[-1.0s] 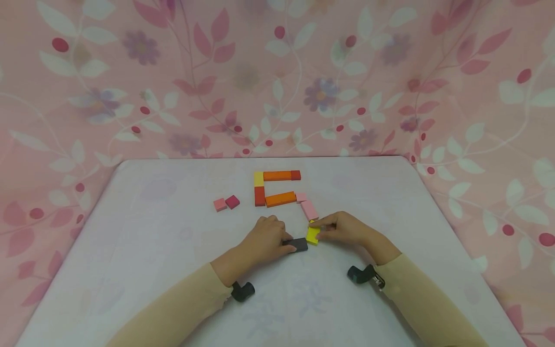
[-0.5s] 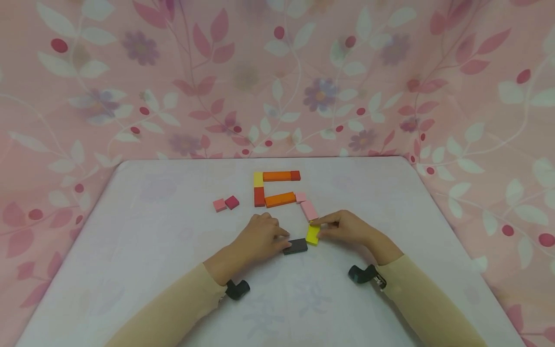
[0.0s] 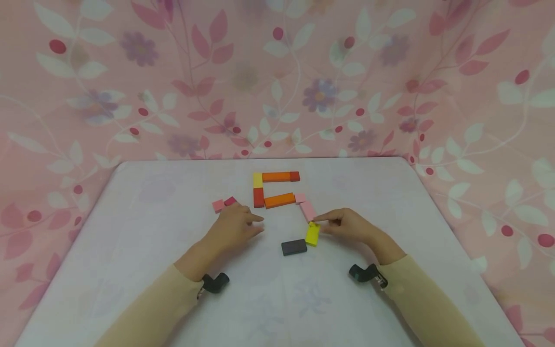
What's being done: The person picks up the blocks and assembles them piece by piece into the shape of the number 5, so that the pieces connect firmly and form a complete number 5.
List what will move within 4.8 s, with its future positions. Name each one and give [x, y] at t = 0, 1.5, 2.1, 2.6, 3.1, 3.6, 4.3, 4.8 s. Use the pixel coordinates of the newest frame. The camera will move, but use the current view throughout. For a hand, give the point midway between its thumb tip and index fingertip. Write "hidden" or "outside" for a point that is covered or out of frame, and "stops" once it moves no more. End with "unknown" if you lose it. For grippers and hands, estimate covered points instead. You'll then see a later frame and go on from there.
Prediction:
magenta square block: [231, 201] [233, 206] [251, 227] [257, 232] [261, 239] [270, 243] stops
left hand: [261, 227] [232, 210] [249, 232] [258, 235] [259, 240] [268, 245] stops
right hand: [316, 228] [310, 226] [309, 227] [309, 226] [310, 226] [309, 227] [305, 242] [301, 247]

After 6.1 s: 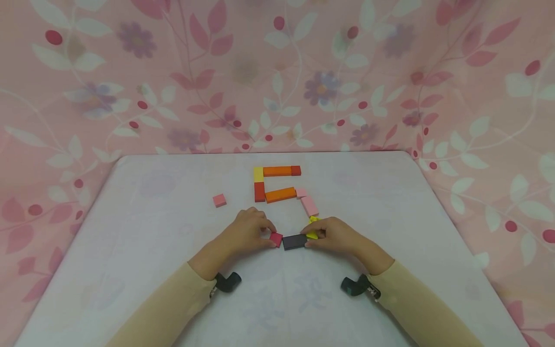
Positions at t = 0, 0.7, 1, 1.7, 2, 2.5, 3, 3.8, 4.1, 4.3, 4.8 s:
salmon pink square block: [219, 200] [219, 200] [219, 200] [219, 200] [219, 200] [219, 200] [219, 200] [219, 200] [221, 202] [223, 205] [239, 218]
left hand: [274, 241] [274, 239] [266, 234] [249, 226] [248, 225] [250, 227] [239, 216] [217, 198] [218, 200] [221, 205] [237, 218]
right hand: [302, 243] [304, 240] [312, 232] [310, 234] [310, 234] [307, 236] [304, 239] [310, 232] stops

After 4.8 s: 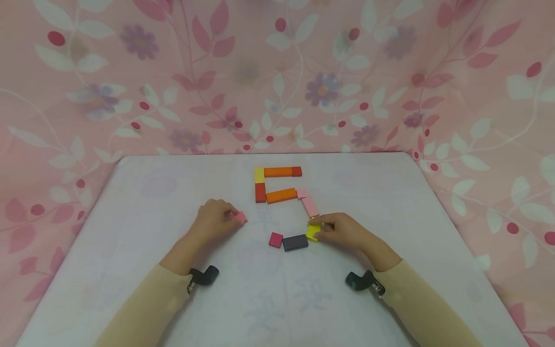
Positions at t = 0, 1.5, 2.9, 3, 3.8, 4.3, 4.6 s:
salmon pink square block: [240, 219] [262, 230] stops
left hand: [238, 218] [261, 228] [265, 231] [265, 230] [241, 221] [252, 227] [258, 228]

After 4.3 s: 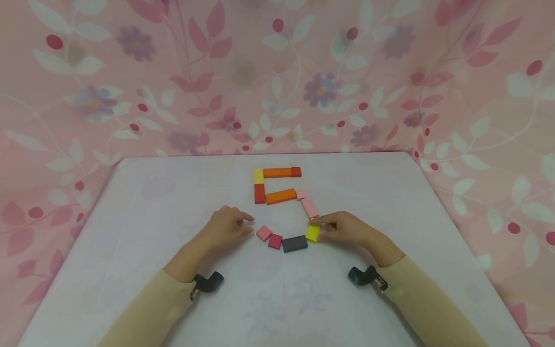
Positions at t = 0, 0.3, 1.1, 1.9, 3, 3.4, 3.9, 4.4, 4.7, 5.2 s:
left hand: [251, 228] [257, 229] [261, 228] [273, 233] [286, 249] [286, 249] [285, 248] stops
right hand: [312, 233] [311, 234] [314, 214] [310, 210] [310, 231] stops

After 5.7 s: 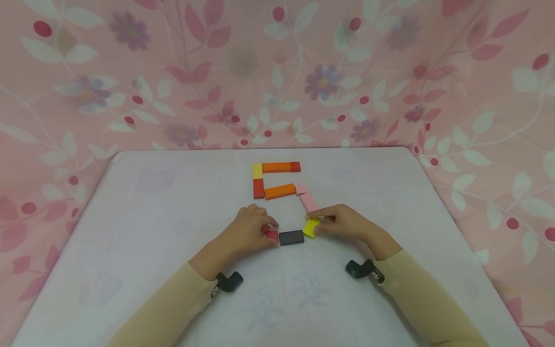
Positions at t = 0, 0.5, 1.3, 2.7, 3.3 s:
left hand: [277, 238] [272, 240] [267, 233] [237, 218] [181, 200]
right hand: [309, 226] [311, 227] [311, 228] [325, 216] [374, 195]

